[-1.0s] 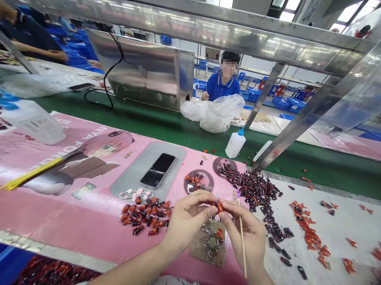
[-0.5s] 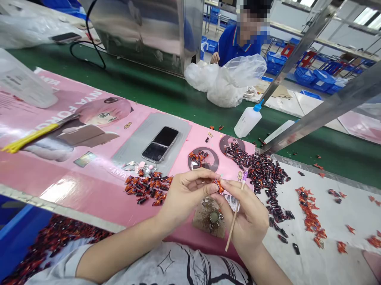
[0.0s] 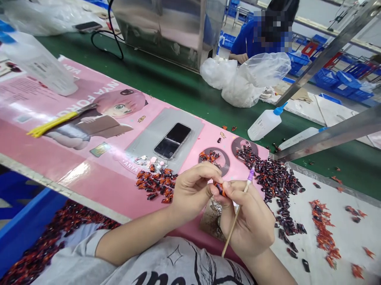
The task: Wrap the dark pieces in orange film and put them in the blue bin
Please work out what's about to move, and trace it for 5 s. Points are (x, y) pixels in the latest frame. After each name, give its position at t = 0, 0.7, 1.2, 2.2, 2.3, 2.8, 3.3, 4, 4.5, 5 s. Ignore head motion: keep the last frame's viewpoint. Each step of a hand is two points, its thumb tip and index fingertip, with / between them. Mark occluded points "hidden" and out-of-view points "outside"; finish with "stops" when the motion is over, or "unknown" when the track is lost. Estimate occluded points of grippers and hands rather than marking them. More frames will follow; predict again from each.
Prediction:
wooden applicator stick with purple tip: (238, 212) (234, 209) (265, 218) (292, 268) (276, 254) (243, 236) (256, 270) (258, 282) (252, 258) (264, 275)
dark plastic piece with orange part: (219, 188) (218, 190) (213, 163) hidden hidden hidden hidden hidden hidden hidden
small dark plastic piece: hidden hidden hidden (240, 155) (238, 162) (210, 225) (213, 242) stops
left hand: (223, 190)/(224, 186) (218, 187)/(218, 190) (213, 166)/(215, 166) (236, 160)/(238, 162) (235, 164)/(237, 167) (216, 226)/(213, 213) (220, 248)/(213, 231) (221, 246)/(216, 231) (218, 244)/(216, 232) (216, 242)/(213, 230)
right hand: (220, 189)/(216, 192) (212, 191)/(216, 191) (249, 201)/(248, 191) (280, 247)/(261, 232) (264, 240)/(248, 232) (227, 227)/(222, 229) (232, 246)/(226, 248) (228, 254)/(224, 255) (229, 243)/(223, 242) (245, 256)/(235, 248)

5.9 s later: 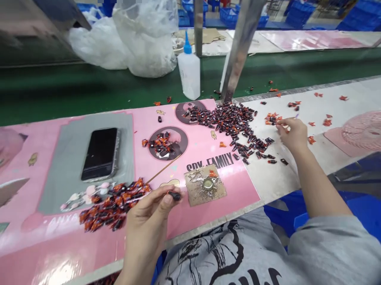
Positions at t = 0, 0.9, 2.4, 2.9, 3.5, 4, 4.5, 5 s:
wooden applicator stick with purple tip: (293, 120) (223, 199) (222, 207) (261, 183) (305, 182) (313, 195) (258, 178) (233, 176)
small dark plastic piece: (175, 195) (187, 188) (194, 201) (165, 164) hidden hidden hidden hidden
small orange plastic piece: (278, 123) (199, 184) (197, 197) (173, 164) hidden hidden hidden hidden
small dark plastic piece: hidden hidden hidden hidden hidden (215, 120) (197, 142) (188, 182)
left hand: (177, 192)/(171, 187) (189, 186)/(187, 181) (197, 196)/(197, 196) (173, 163)/(171, 162) (194, 143)/(199, 140) (212, 126)/(217, 130) (200, 145)/(207, 136) (195, 180)/(188, 175)
right hand: (275, 123)/(272, 129) (203, 188)/(196, 183) (194, 198)/(193, 208) (246, 166)/(244, 150) (297, 162)/(299, 150) (338, 199)/(300, 153) (239, 171)/(236, 174) (216, 179)/(214, 184)

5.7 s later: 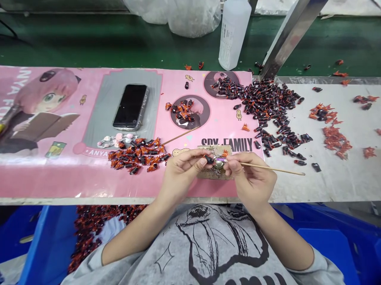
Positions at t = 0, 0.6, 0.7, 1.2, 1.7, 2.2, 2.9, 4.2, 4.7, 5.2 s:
wooden applicator stick with purple tip: (259, 166) (255, 171) (258, 169) (262, 159) (337, 170) (255, 127) (308, 149) (315, 168) (306, 162) (305, 157)
small dark plastic piece: (209, 159) (208, 159) (208, 160) (214, 165) (214, 165) (220, 159) (283, 148) (288, 152) (280, 151) (282, 147)
small orange plastic piece: (245, 127) (245, 127) (245, 127) (245, 127) (245, 127) (244, 129) (278, 145) (287, 152) (280, 154) (280, 151)
left hand: (214, 159)/(209, 153) (212, 158)/(208, 152) (213, 158)/(209, 152) (219, 163)/(215, 155) (217, 163)/(215, 155) (223, 156)/(220, 152) (297, 141)/(285, 140) (286, 152)/(308, 142) (272, 145)/(290, 150) (272, 140)/(286, 147)
right hand: (230, 159)/(225, 162) (222, 162)/(220, 166) (227, 159)/(225, 162) (236, 152)/(232, 161) (330, 152)/(299, 153) (246, 127)/(245, 132) (285, 147)/(291, 146) (281, 160)/(299, 146) (279, 153)/(280, 148) (279, 153)/(282, 141)

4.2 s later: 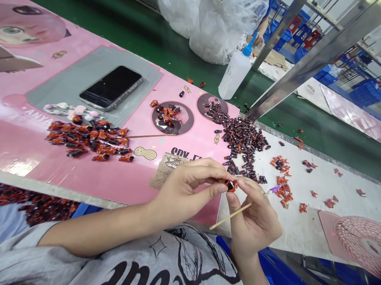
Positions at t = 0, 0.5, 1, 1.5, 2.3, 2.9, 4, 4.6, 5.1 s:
wooden applicator stick with purple tip: (245, 207) (242, 199) (242, 195) (276, 187) (309, 232) (213, 192) (195, 195) (171, 223) (183, 214)
small dark plastic piece: (230, 185) (226, 183) (229, 179) (191, 130) hidden hidden hidden hidden hidden
small orange plastic piece: (234, 185) (231, 183) (234, 179) (197, 130) hidden hidden hidden hidden hidden
small dark plastic piece: hidden hidden hidden hidden hidden (167, 156) (145, 181) (135, 185) (145, 173)
left hand: (228, 185)/(242, 182) (222, 175)/(232, 185) (224, 171)/(232, 180) (193, 131)/(197, 131) (230, 140)/(231, 131) (166, 157)/(170, 155) (150, 184)/(149, 173) (136, 188)/(141, 176) (133, 174)/(159, 167)
right hand: (226, 191)/(238, 183) (227, 184)/(227, 179) (227, 184)/(230, 174) (262, 175)/(267, 161) (327, 237)/(295, 194) (196, 180)/(191, 180) (179, 179)/(171, 178) (144, 199)/(135, 189) unknown

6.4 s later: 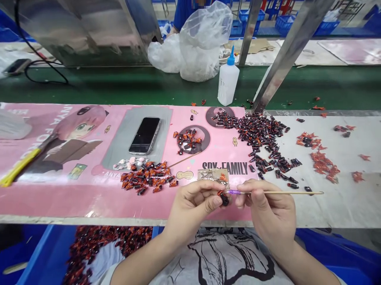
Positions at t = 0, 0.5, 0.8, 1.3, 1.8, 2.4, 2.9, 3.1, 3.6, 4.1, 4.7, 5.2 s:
wooden applicator stick with purple tip: (274, 192) (278, 197) (326, 194) (323, 157) (332, 152) (262, 193) (258, 209) (241, 208) (239, 215) (232, 222) (227, 192) (229, 176)
small dark plastic piece: (224, 199) (222, 202) (210, 192) (212, 186) (217, 181) (223, 179) (218, 183) (214, 182) (213, 186) (211, 197) (208, 176) (219, 170)
small orange plastic piece: hidden hidden hidden (315, 147) (310, 140) (235, 177) (233, 181) (218, 181) (216, 185) (214, 197) (212, 175) (223, 168)
left hand: (227, 197)/(223, 189) (225, 202)/(222, 193) (211, 188)/(210, 183) (227, 183)/(216, 178) (219, 175)/(214, 173) (217, 175)/(217, 172) (206, 181)/(207, 176) (206, 182)/(202, 176) (211, 186)/(203, 181) (205, 201)/(205, 198) (194, 176)/(198, 175) unknown
right hand: (255, 190)/(237, 190) (260, 195)/(244, 194) (323, 182)/(301, 175) (318, 146)/(316, 149) (305, 134)/(309, 143) (231, 180)/(228, 174) (224, 189)/(221, 179) (212, 190)/(205, 180) (206, 196)/(202, 184) (208, 203)/(198, 198) (203, 194)/(203, 183) unknown

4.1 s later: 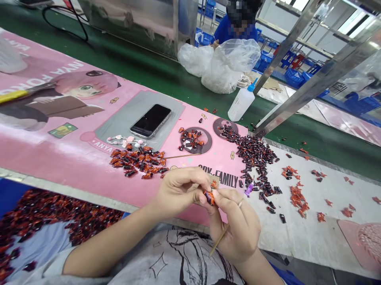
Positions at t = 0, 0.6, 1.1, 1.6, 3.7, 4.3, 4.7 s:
wooden applicator stick with purple tip: (230, 221) (232, 194) (234, 181) (236, 172) (334, 232) (229, 194) (230, 191)
small dark plastic piece: (208, 196) (211, 177) (221, 174) (230, 171) (206, 153) stops
small orange plastic piece: (211, 197) (216, 177) (226, 173) (235, 171) (208, 153) stops
small dark plastic piece: hidden hidden hidden hidden (196, 124) (178, 183) (183, 198)
left hand: (222, 194)/(212, 194) (213, 172)/(213, 172) unknown
right hand: (209, 200)/(205, 193) (215, 189)/(208, 181) unknown

